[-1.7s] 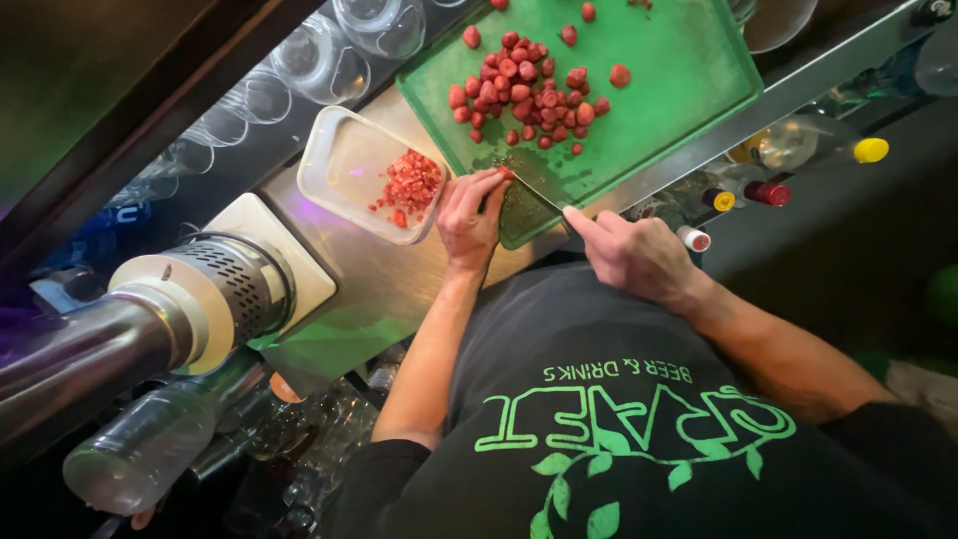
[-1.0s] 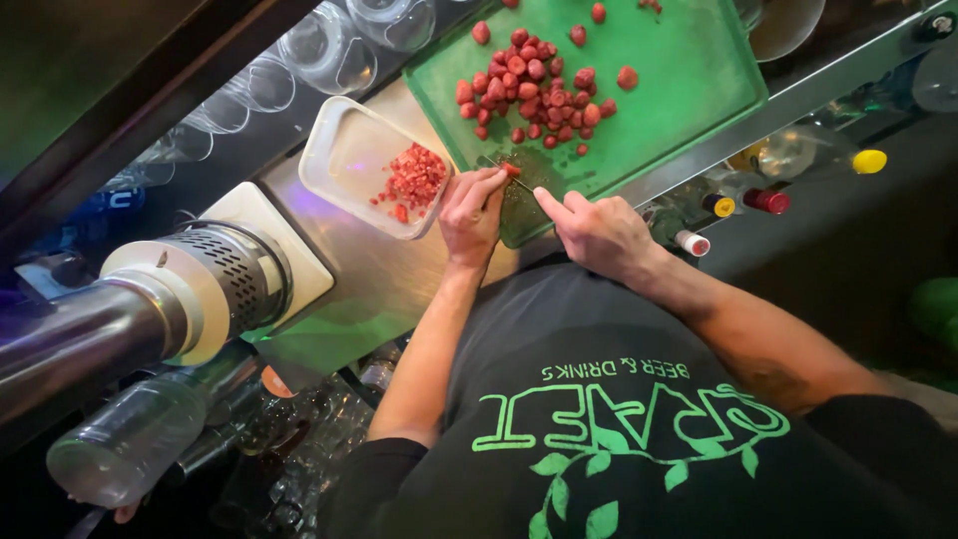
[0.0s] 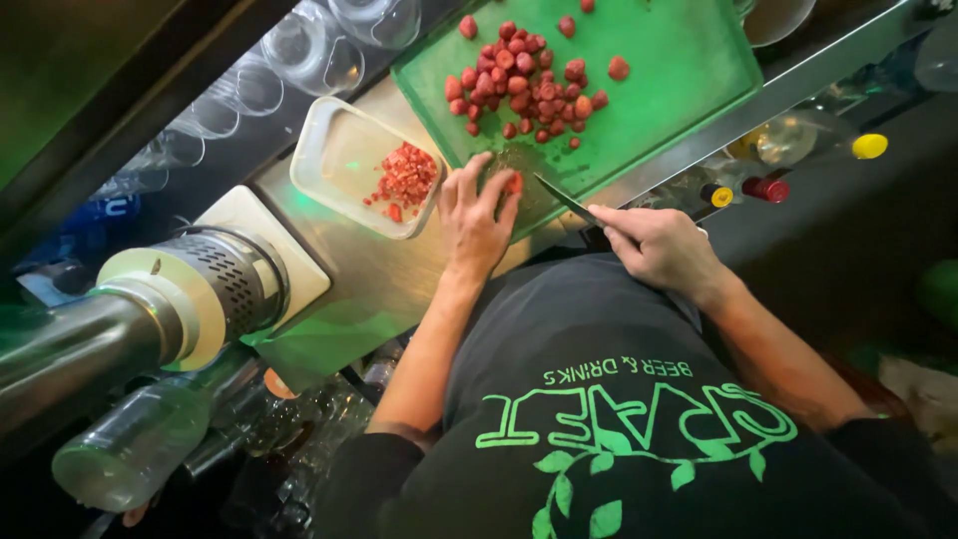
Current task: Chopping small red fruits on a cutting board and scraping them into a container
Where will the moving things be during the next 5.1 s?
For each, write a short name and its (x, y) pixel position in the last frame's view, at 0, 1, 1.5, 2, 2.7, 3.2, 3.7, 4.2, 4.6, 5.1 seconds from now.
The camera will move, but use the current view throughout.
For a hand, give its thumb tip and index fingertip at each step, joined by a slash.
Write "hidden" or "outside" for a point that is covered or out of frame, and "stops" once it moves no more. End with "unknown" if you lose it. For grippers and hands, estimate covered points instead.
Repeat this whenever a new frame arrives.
small paring knife: (572, 205) (552, 211) (564, 211) (531, 208) (531, 210) (541, 215) (560, 214) (568, 222) (546, 212) (538, 207)
strawberry piece: (513, 183) (493, 194) (501, 200) (498, 200) (496, 201) (499, 200) (508, 201) (523, 212) (511, 207) (497, 200)
left hand: (517, 190)/(509, 173) (499, 200)/(492, 169) (498, 203)/(489, 186) (499, 205)/(498, 202) (496, 205)/(493, 202) (497, 206)/(486, 195) (509, 212)/(500, 191) (529, 216)/(521, 209) (511, 210)/(510, 205) (500, 207)/(489, 187)
right hand: (607, 232)/(591, 212) (601, 235)/(576, 219) (611, 234)/(593, 215) (579, 224)/(544, 209) (581, 229)/(545, 209) (598, 236)/(561, 214) (617, 231)/(593, 220) (619, 228)/(597, 222) (597, 219)/(568, 211) (588, 211)/(559, 206)

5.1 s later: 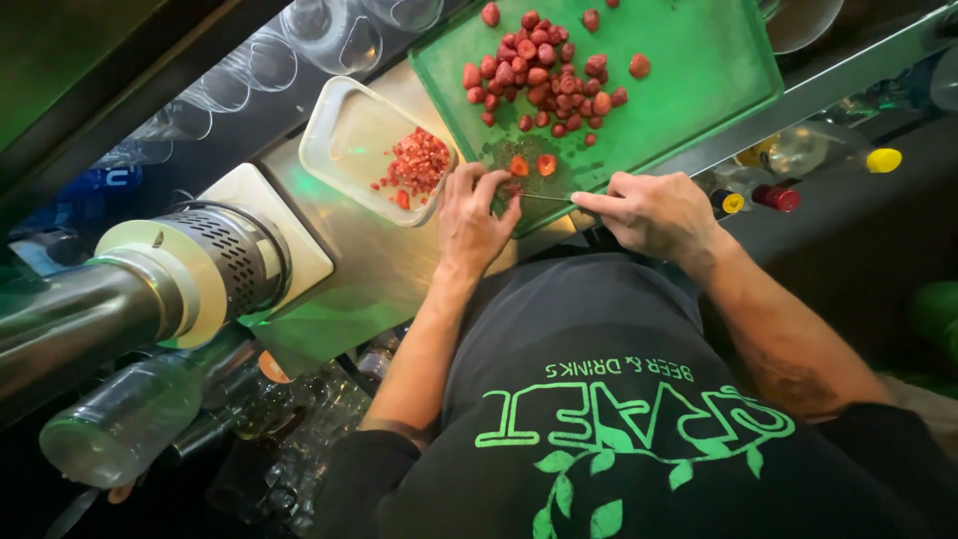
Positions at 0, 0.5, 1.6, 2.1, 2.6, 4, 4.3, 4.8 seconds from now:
small paring knife: (555, 199) (553, 197) (578, 204) (556, 207) (540, 206) (521, 203) (516, 194) (532, 216)
left hand: (514, 198)/(505, 176) (518, 194)/(513, 184) (520, 196)/(521, 184) (517, 204)/(508, 190) (519, 198)/(514, 192) (510, 201)/(507, 200) (511, 203)/(507, 200) (479, 203)/(476, 191)
right hand: (606, 206)/(577, 200) (602, 206)/(576, 196) (646, 217)/(609, 205) (601, 240)/(576, 214) (587, 233)/(555, 213) (565, 237)/(533, 215) (557, 225)/(530, 205) (583, 227)/(559, 220)

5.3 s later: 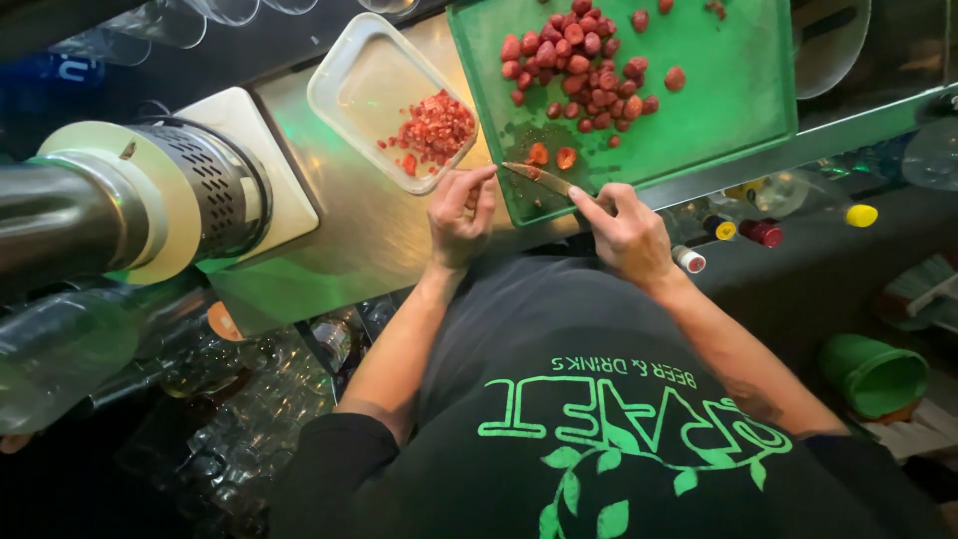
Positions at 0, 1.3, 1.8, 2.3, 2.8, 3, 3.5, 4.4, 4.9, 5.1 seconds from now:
small paring knife: (546, 181) (562, 211) (552, 178) (556, 183) (543, 189) (536, 188) (512, 185) (579, 176) (564, 177) (572, 187)
strawberry slice: (537, 154) (537, 154) (537, 154) (537, 154) (537, 154) (537, 154) (537, 154) (540, 174) (543, 169) (543, 167)
left hand: (492, 179)/(493, 167) (487, 183)/(502, 186) (485, 183)/(500, 187) (491, 184)/(502, 183) (518, 183)/(513, 177) (490, 195)/(493, 199) (412, 179)/(402, 165) (542, 183)/(541, 169) (548, 178)/(547, 169) (549, 176)/(546, 170)
right hand: (600, 208)/(575, 193) (608, 219)/(595, 211) (588, 209)/(580, 193) (584, 216)/(577, 200) (575, 221)/(568, 205) (569, 217)/(560, 201) (562, 199)/(540, 197) (625, 216)/(598, 189) (612, 216)/(581, 185) (617, 223)/(589, 196)

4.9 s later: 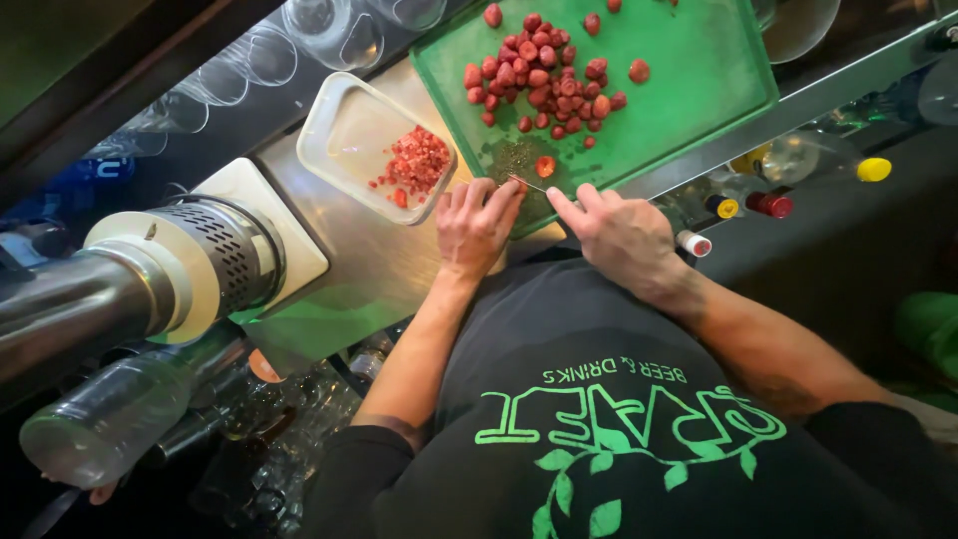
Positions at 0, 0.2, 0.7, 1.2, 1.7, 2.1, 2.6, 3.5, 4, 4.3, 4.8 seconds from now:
small paring knife: (534, 187) (544, 195) (536, 193) (530, 193) (526, 195) (531, 199) (533, 200) (568, 188) (558, 187) (546, 185) (545, 190)
left hand: (520, 191)/(516, 183) (520, 189)/(515, 184) (519, 190)/(516, 189) (516, 193)/(512, 192) (511, 195)/(509, 196) (508, 194)/(497, 188) (511, 193)/(497, 180) (527, 177)/(514, 161) (527, 185)/(512, 166) (530, 185)/(523, 171) (527, 185)/(527, 179)
right hand: (588, 217)/(552, 193) (592, 223)/(562, 201) (587, 220)/(552, 195) (581, 220)/(546, 197) (579, 221)/(546, 202) (583, 228)/(549, 203) (584, 228)/(548, 204) (601, 238)/(581, 204) (594, 229)/(569, 197) (587, 228)/(558, 199) (582, 234)/(554, 204)

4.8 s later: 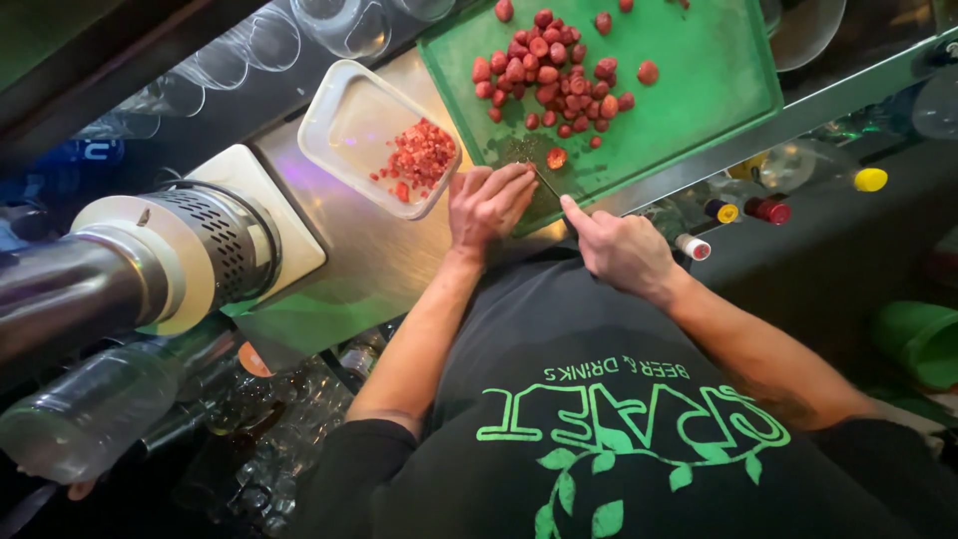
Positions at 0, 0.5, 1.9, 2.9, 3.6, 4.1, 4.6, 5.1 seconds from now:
small paring knife: (551, 187) (545, 186) (534, 180) (535, 212) (542, 169) (435, 160) (564, 199) (553, 169)
strawberry slice: (531, 168) (530, 167) (520, 170) (516, 168) (522, 160) (399, 155) hidden hidden
left hand: (533, 182)/(534, 175) (531, 183)/(533, 175) (521, 183)/(517, 177) (479, 193)/(476, 170) (489, 198)/(491, 187) (504, 212)/(493, 224) (496, 200)/(500, 184) (502, 172)/(518, 127)
right hand: (586, 233)/(560, 201) (579, 229)/(552, 196) (568, 222)/(542, 192) (583, 227)/(565, 218) (579, 198)/(564, 180) (461, 173)/(450, 161) (608, 221)/(597, 206) (589, 194)/(580, 176)

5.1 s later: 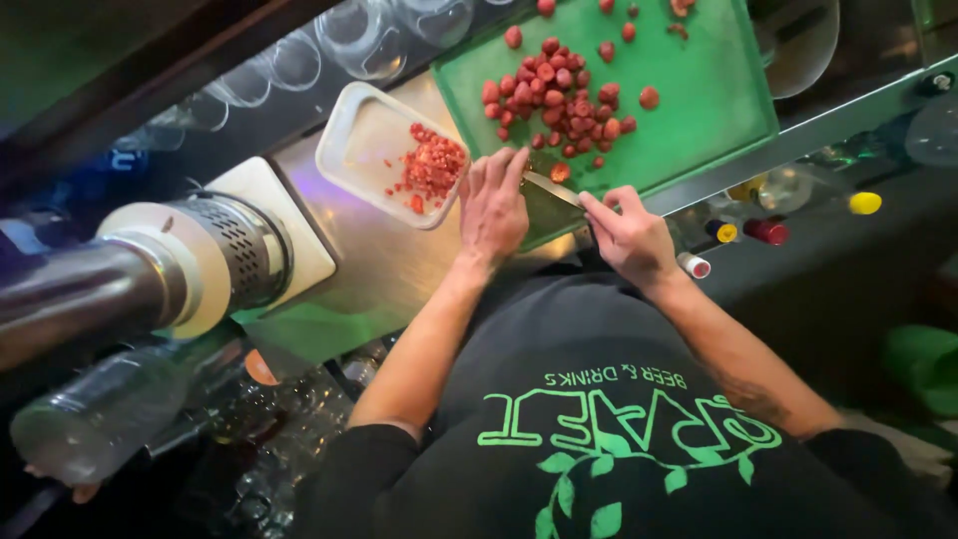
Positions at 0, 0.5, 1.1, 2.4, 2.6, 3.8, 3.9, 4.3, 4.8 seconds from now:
small paring knife: (557, 189) (555, 180) (515, 206) (606, 212) (593, 200) (591, 205) (587, 202) (588, 208) (588, 212)
left hand: (509, 191)/(525, 149) (500, 210)/(513, 161) (454, 234)/(447, 210) (560, 202)/(563, 191) (564, 201)/(567, 192) (563, 200)/(566, 196) stops
right hand: (591, 213)/(583, 196) (589, 205)/(580, 185) (556, 219)/(538, 222) (648, 234)/(632, 210) (642, 231)/(617, 208) (639, 239)/(610, 213) (631, 235)/(604, 211) (636, 242)/(609, 220) (639, 242)/(608, 221)

